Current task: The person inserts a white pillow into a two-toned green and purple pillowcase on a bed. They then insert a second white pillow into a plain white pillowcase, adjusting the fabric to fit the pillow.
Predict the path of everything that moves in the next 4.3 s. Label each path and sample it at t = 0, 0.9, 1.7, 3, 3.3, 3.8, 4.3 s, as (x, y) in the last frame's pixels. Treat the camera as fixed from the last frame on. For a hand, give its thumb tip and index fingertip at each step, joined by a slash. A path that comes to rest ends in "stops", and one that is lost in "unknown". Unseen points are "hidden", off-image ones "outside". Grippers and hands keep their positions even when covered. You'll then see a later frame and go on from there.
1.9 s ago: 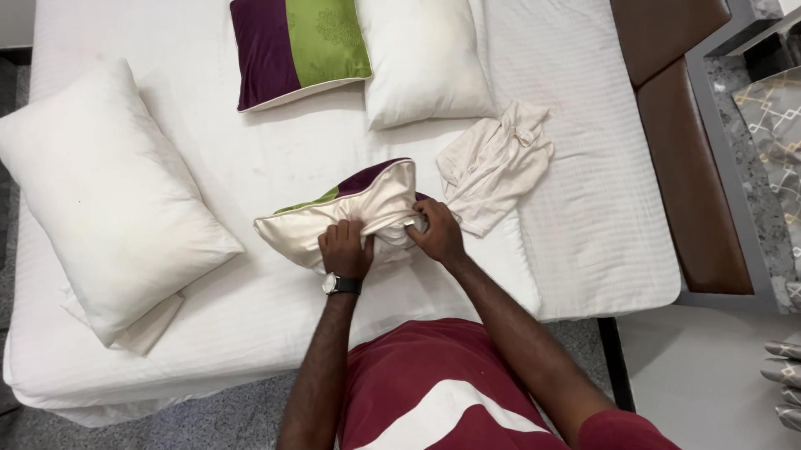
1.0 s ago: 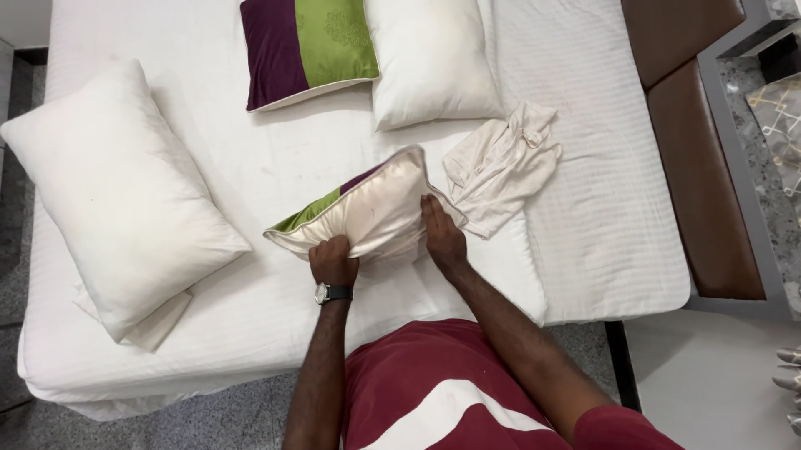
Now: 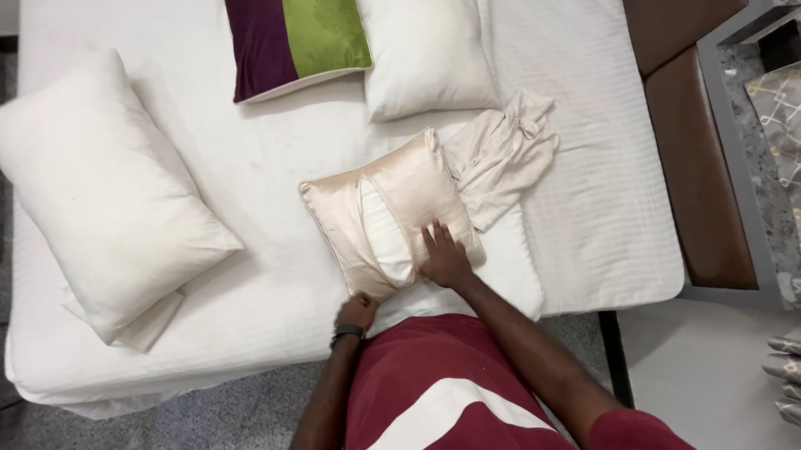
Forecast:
green and purple cushion: (390, 215) (393, 210) (392, 221) (388, 205) (396, 231) (396, 236) (394, 225)
left hand: (377, 299)/(367, 300) (388, 288)/(395, 273) (386, 270)/(383, 258) (340, 255)/(351, 272) (332, 275)/(353, 277) (353, 270)/(332, 260) (403, 281)/(375, 221)
right hand: (420, 273)/(425, 228) (411, 270)/(411, 268) (383, 242)/(383, 216) (457, 190)/(458, 187) (432, 185)/(432, 179) (408, 283)/(414, 227) (406, 287)/(403, 223)

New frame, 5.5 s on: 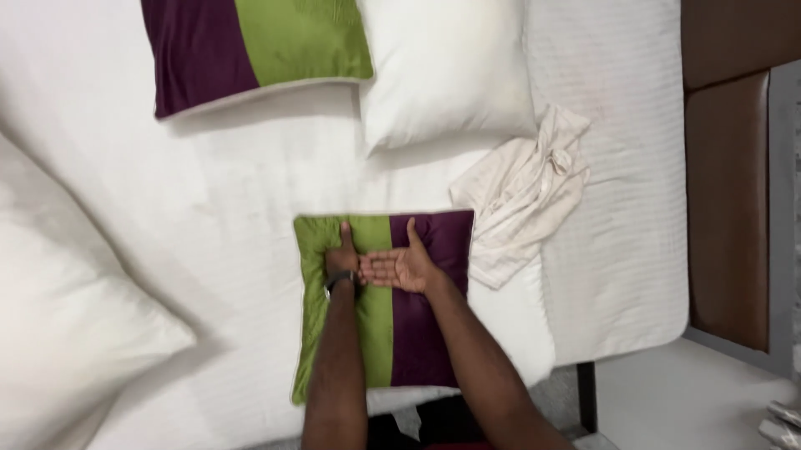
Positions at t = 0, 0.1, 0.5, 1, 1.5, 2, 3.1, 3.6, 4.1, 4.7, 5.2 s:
green and purple cushion: (382, 304) (384, 303) (385, 293) (386, 294) (431, 291) (421, 290) outside (139, 41) stops
large white pillow: (56, 312) (56, 312) (56, 312) (56, 312) (56, 312) (56, 312) (56, 312) (56, 312) outside outside (271, 354)
left hand: (346, 223)/(358, 260) (347, 223)/(359, 251) (347, 208)/(365, 249) (346, 282)/(350, 304) (380, 348)/(363, 345) (340, 358)/(335, 360) (108, 157)/(66, 152) (323, 350)/(291, 339) (154, 280)/(165, 289) (425, 423)/(421, 387) (357, 401)/(330, 391)
right hand: (416, 219)/(367, 258) (413, 218)/(367, 260) (400, 204)/(369, 248) (435, 305)/(406, 322) (515, 299)/(520, 290) (494, 304)/(490, 301) (386, 92)/(409, 41) (452, 321)/(440, 296) (432, 308)/(433, 291) (444, 315)/(426, 297) (382, 408)/(396, 378)

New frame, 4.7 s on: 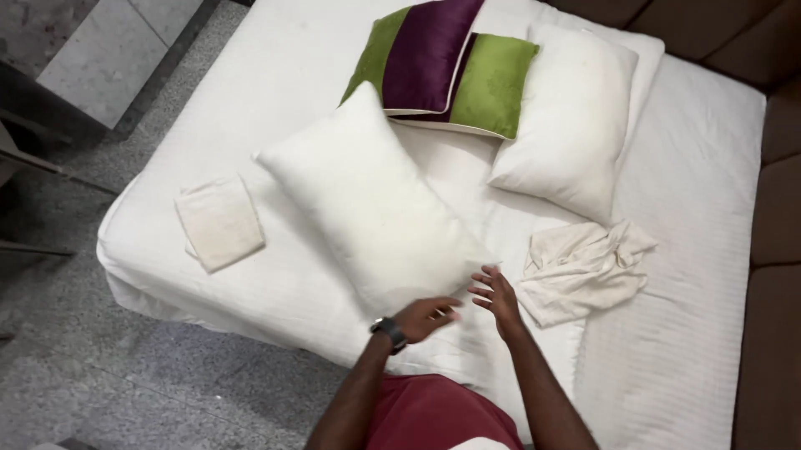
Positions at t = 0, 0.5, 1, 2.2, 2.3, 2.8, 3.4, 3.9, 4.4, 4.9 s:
large white pillow: (369, 206) (372, 243) (369, 236) (414, 247) stops
plain white pillowcase: (220, 222) (220, 222) (220, 222) (232, 218) (234, 218) (452, 253) (452, 255) (452, 270) (449, 273) (443, 211)
left hand: (457, 317)/(461, 303) (391, 330)/(368, 325) (395, 341)/(387, 341) (236, 238)/(232, 243) (251, 228)/(242, 233) (431, 307)/(427, 294) (399, 300)/(393, 284) (417, 304)/(396, 269) (418, 302)/(419, 271) (399, 184)/(389, 177)
right hand: (496, 269)/(483, 268) (413, 332)/(425, 333) (407, 327)/(414, 334) (536, 410)/(543, 406) (530, 396)/(536, 392) (492, 302)/(497, 296) (484, 258)/(500, 248) (428, 344)/(422, 322) (447, 313)/(451, 312) (522, 196)/(507, 198)

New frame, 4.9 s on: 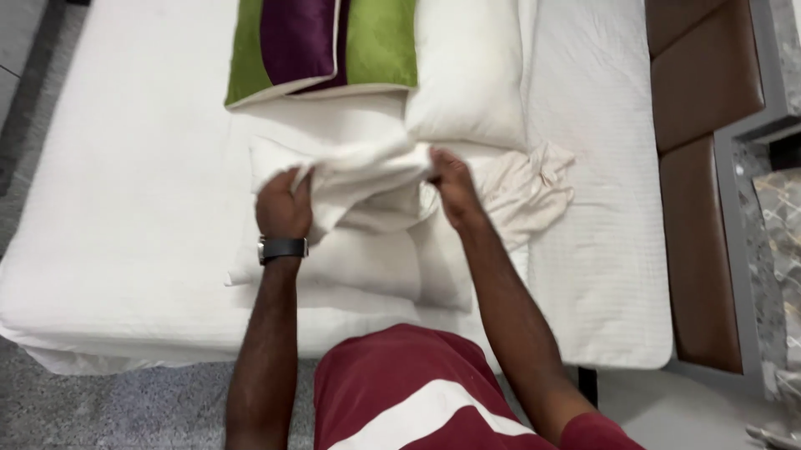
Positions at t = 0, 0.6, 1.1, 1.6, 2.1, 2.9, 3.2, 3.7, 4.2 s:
plain white pillowcase: (369, 188) (395, 239) (386, 242) (425, 244) (437, 230) (431, 229) (433, 246) (441, 221) (519, 211)
left hand: (308, 171)/(297, 167) (299, 325)/(294, 322) (299, 252)/(283, 254) (439, 325)/(445, 312) (426, 283)/(420, 234) (412, 278)/(392, 245) (344, 250)/(343, 238) (424, 251)/(413, 245) (354, 242)/(358, 231)
right hand: (436, 150)/(423, 156) (531, 292)/(536, 299) (471, 257)/(479, 250) (443, 259)/(440, 250) (449, 264)/(450, 254) (455, 266)/(443, 254) (491, 263)/(482, 252) (450, 266)/(448, 261) (455, 250)/(452, 240)

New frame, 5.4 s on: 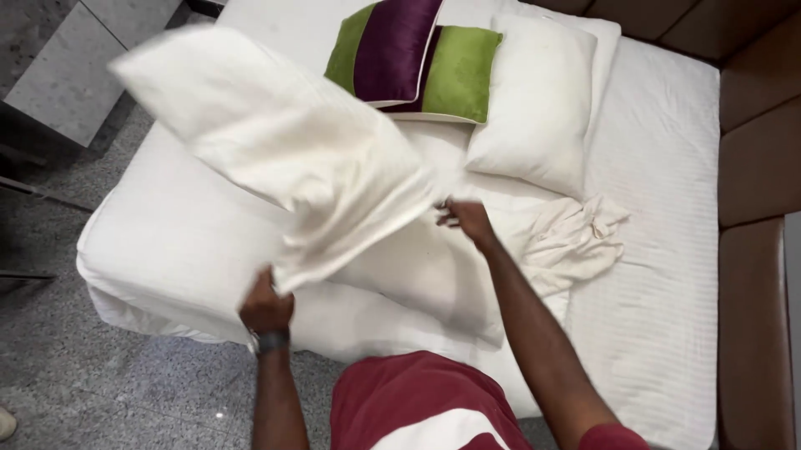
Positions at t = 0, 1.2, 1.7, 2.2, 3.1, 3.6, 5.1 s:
large white pillow: (419, 265) (409, 260) (409, 255) (442, 295) (518, 305) (459, 330) (465, 325)
plain white pillowcase: (294, 144) (332, 204) (327, 201) (340, 245) (306, 161) (313, 206) (352, 221)
left hand: (280, 273)/(273, 265) (271, 284)/(274, 275) (256, 276)/(239, 269) (216, 259)/(213, 259) (255, 185)/(250, 184) (322, 286)/(327, 300) (364, 313)/(371, 299)
right hand: (447, 199)/(440, 204) (360, 303)/(344, 261) (387, 252)/(382, 247) (461, 304)/(469, 308) (527, 341)/(529, 340) (453, 314)/(452, 301) (421, 262)/(421, 260)

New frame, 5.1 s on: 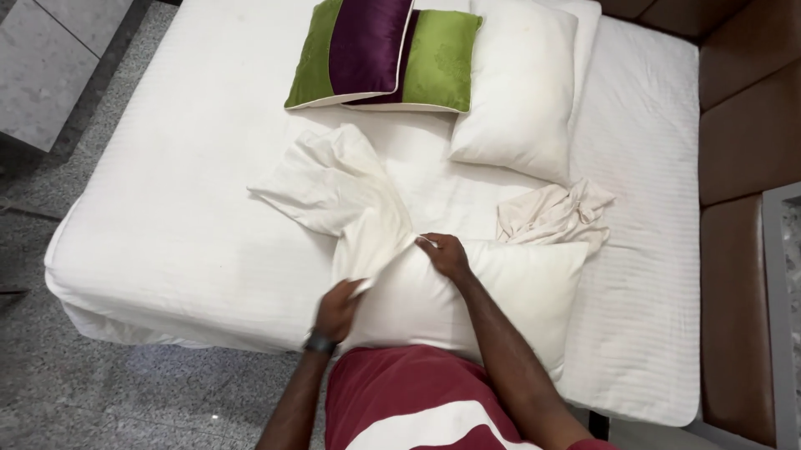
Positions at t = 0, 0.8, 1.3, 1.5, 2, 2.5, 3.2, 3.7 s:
large white pillow: (463, 300) (471, 269) (468, 269) (468, 271) (476, 260) (460, 273) (423, 285) (429, 280)
plain white pillowcase: (344, 200) (354, 181) (346, 189) (345, 191) (347, 184) (344, 199) (325, 218) (347, 215)
left hand: (361, 293)/(367, 279) (362, 295)/(343, 276) (354, 288)/(336, 276) (357, 282)/(348, 284) (365, 275)/(357, 285) (409, 262)/(400, 276) (360, 293)/(357, 295) (382, 312)/(383, 311)
right hand: (416, 239)/(417, 238) (471, 200)/(472, 207) (418, 338)/(407, 281) (414, 339)/(404, 277) (438, 274)/(430, 263) (429, 271)/(414, 250) (354, 295)/(338, 281) (405, 196)/(402, 192)

